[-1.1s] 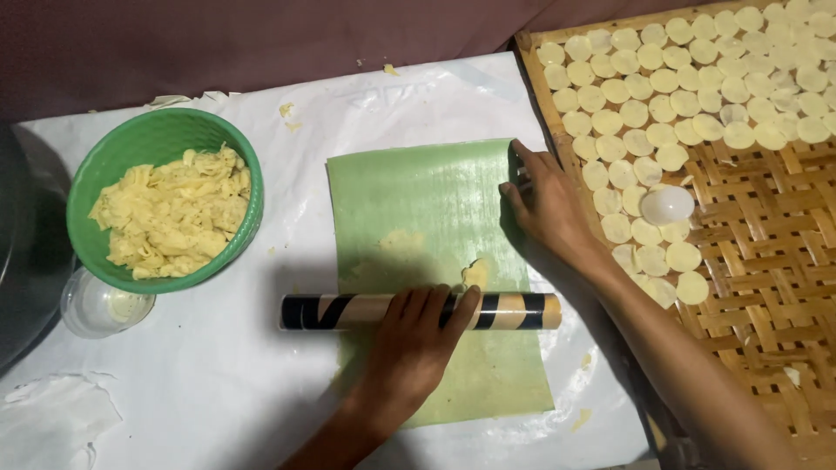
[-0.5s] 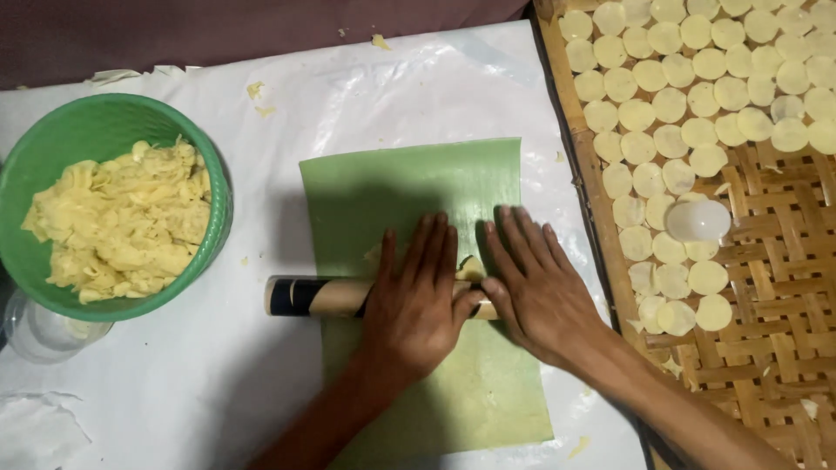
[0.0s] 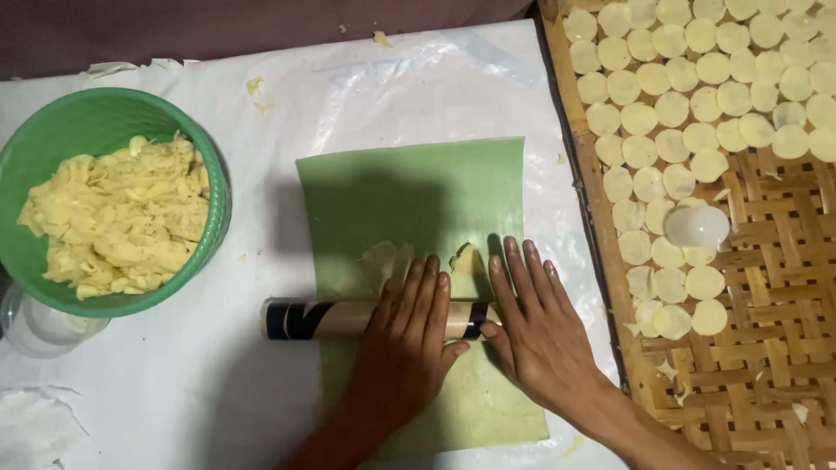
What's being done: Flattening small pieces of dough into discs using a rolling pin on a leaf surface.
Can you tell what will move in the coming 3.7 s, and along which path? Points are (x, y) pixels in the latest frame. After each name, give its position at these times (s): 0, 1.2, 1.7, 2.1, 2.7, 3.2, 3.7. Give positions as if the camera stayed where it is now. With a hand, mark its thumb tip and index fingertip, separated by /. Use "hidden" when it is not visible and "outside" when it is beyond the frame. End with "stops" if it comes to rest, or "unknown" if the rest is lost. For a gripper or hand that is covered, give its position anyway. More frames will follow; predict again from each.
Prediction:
wooden rolling pin with black stripes: (409, 320) (419, 321) (417, 297) (417, 310) (415, 303) (409, 264) (411, 281)
left hand: (473, 340)/(445, 273) (423, 332)/(447, 300) (468, 294)/(436, 234) (471, 318)/(433, 259) (472, 302)/(435, 242) (465, 218)/(426, 154) (453, 306)/(427, 250)
right hand: (483, 318)/(493, 255) (498, 333)/(506, 274) (485, 288)/(507, 220) (488, 310)/(505, 243) (483, 312)/(505, 251) (472, 224)/(492, 160) (482, 255)/(507, 189)

